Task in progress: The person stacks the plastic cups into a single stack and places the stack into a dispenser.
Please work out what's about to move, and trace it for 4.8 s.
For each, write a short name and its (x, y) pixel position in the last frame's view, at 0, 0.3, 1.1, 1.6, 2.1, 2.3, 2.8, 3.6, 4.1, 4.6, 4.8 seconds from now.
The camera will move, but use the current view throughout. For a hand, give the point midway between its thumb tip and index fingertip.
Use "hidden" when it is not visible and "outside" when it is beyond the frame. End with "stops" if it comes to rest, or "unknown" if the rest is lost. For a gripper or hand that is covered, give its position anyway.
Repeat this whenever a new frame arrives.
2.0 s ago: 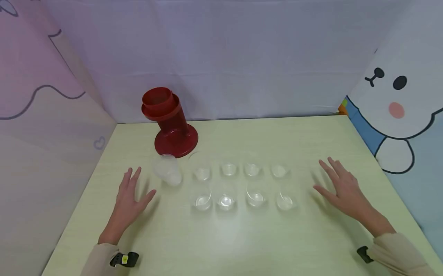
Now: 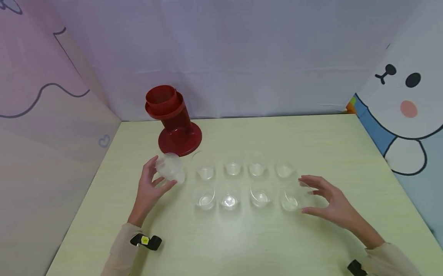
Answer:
clear plastic cup: (293, 199) (293, 199) (296, 197) (297, 196) (297, 193) (295, 191) (287, 185) (270, 176) (260, 175) (252, 173) (249, 171)
right hand: (300, 192) (298, 193) (300, 190) (305, 187) (306, 184) (304, 182) (294, 177) (274, 170) (265, 169) (256, 168) (253, 167)

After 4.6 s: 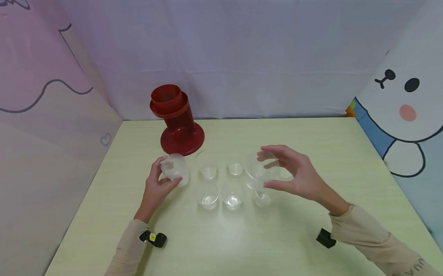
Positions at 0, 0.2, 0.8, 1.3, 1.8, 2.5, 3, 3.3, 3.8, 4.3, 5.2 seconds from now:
clear plastic cup: (258, 172) (255, 170) (242, 167) (234, 166) (227, 164) (215, 162) (206, 160) (201, 159) (189, 156) (180, 151) (169, 152)
right hand: (262, 167) (259, 166) (246, 164) (236, 162) (228, 160) (215, 158) (207, 156) (201, 154) (189, 151) (180, 147) (168, 148)

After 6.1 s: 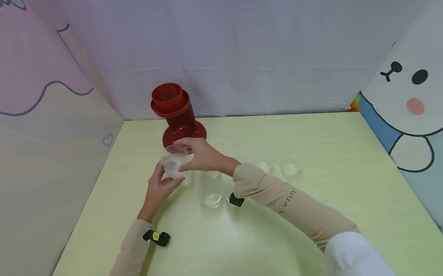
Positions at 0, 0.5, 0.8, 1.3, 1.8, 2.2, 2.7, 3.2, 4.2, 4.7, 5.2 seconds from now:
right hand: (174, 157) (174, 163) (176, 164) (181, 160) (190, 154) (197, 153) (205, 156) (215, 159) (235, 158) (246, 156) (259, 155)

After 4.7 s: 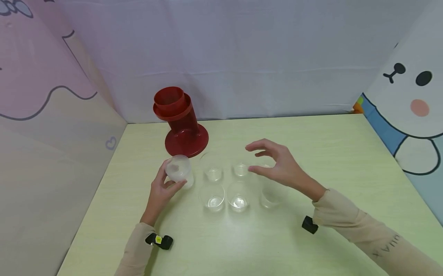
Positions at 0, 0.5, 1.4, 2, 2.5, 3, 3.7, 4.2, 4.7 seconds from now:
right hand: (248, 159) (261, 158) (287, 153) (300, 153) (307, 157) (306, 158) (299, 159) (295, 161) (301, 157)

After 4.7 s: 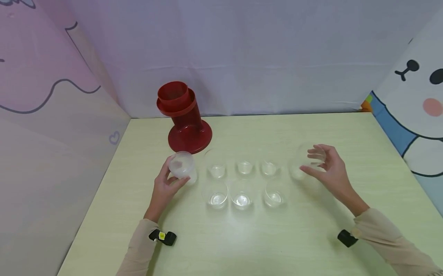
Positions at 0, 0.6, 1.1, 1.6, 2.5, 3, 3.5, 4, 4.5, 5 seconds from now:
clear plastic cup: (308, 159) (311, 155) (308, 154) (304, 152) (296, 153) (288, 152) (280, 151) (272, 152) (264, 152) (257, 151)
right hand: (307, 156) (309, 153) (306, 152) (303, 150) (294, 152) (287, 151) (278, 152) (270, 152) (261, 153) (255, 152)

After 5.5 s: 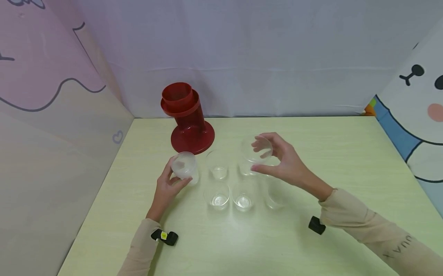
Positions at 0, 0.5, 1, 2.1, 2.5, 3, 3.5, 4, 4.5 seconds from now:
clear plastic cup: (255, 153) (248, 153) (242, 153) (226, 152) (219, 151) (211, 151) (205, 149) (196, 146) (187, 145)
right hand: (253, 153) (246, 154) (240, 153) (224, 151) (217, 150) (208, 151) (203, 148) (195, 144) (186, 145)

